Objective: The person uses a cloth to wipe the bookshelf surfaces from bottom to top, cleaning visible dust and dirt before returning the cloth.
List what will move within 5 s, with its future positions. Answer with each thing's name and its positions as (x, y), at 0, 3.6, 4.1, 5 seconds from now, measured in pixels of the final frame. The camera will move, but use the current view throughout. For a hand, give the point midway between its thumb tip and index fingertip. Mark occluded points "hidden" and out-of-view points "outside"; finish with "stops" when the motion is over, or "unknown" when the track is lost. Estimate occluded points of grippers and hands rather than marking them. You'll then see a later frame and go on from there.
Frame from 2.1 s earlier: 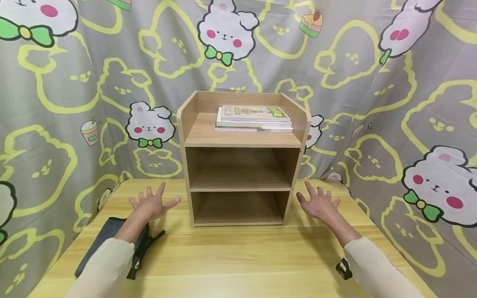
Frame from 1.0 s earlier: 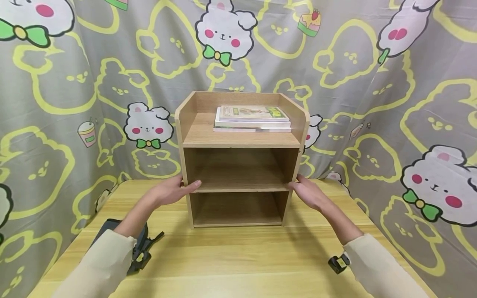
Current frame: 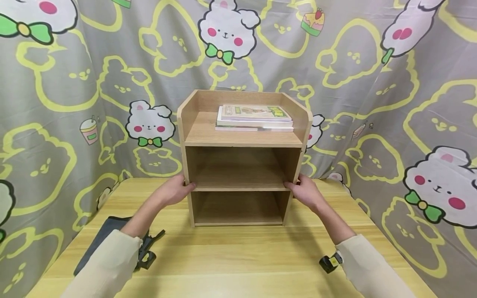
dark blue-gray cloth with green lining: (106, 233) (169, 221) (202, 224) (224, 216)
left hand: (194, 180) (167, 226) (197, 228) (225, 218)

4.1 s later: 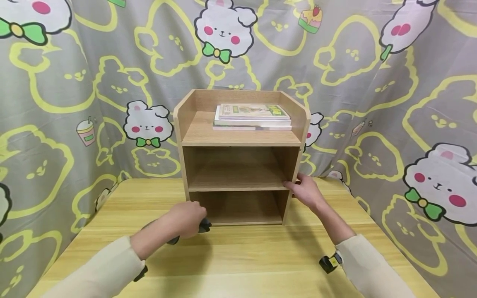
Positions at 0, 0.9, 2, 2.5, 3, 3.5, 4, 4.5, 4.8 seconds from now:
dark blue-gray cloth with green lining: (200, 225) (222, 217) (219, 224) (220, 222) (232, 217) (259, 218) (266, 217) (265, 219) (261, 218)
left hand: (195, 229) (224, 218) (217, 232) (220, 230) (240, 229) (269, 229) (279, 231) (278, 232) (269, 231)

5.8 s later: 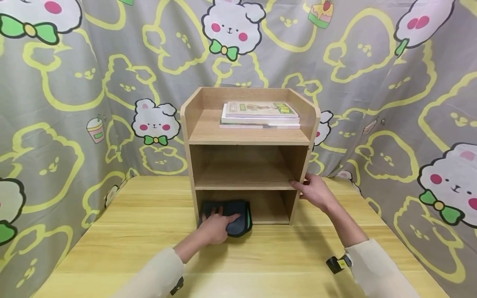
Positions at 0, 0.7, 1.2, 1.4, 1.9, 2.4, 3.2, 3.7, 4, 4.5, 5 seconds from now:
dark blue-gray cloth with green lining: (227, 215) (229, 215) (260, 214) (267, 215) (271, 219) (266, 219) (227, 216) (229, 215) (245, 216) (268, 218) (276, 217)
left hand: (231, 225) (237, 225) (270, 226) (279, 227) (283, 233) (270, 228) (227, 223) (237, 224) (260, 228) (280, 230) (288, 225)

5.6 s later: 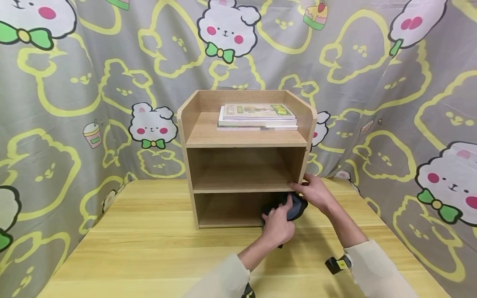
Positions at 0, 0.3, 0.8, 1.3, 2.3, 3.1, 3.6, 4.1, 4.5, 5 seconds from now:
dark blue-gray cloth with green lining: (288, 210) (289, 211) (284, 209) (279, 217) (273, 220) (283, 213) (293, 212) (284, 212) (277, 218) (268, 220)
left hand: (292, 210) (294, 212) (290, 211) (288, 222) (286, 235) (289, 214) (297, 213) (295, 216) (290, 228) (282, 238)

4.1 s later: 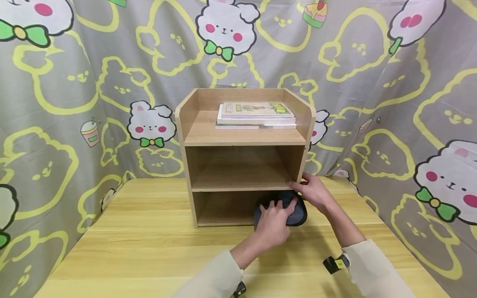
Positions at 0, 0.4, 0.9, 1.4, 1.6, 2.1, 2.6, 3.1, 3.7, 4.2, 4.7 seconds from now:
dark blue-gray cloth with green lining: (282, 210) (276, 216) (267, 219) (249, 219) (247, 221) (249, 221) stops
left hand: (293, 214) (289, 226) (280, 236) (265, 234) (263, 237) (266, 227) (234, 186) (187, 165) (196, 178) stops

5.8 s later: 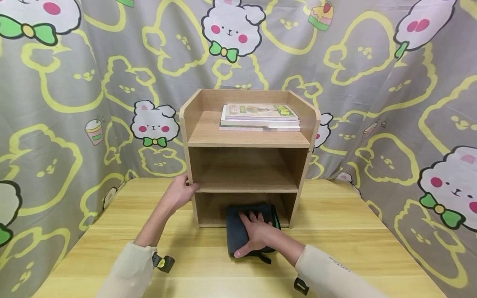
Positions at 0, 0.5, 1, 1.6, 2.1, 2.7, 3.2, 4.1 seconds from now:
dark blue-gray cloth with green lining: (252, 227) (251, 222) (228, 223) (220, 226) (220, 223) (214, 220) (207, 209) (217, 218)
right hand: (238, 234) (239, 227) (214, 231) (204, 237) (204, 234) (205, 223) (204, 212) (204, 225)

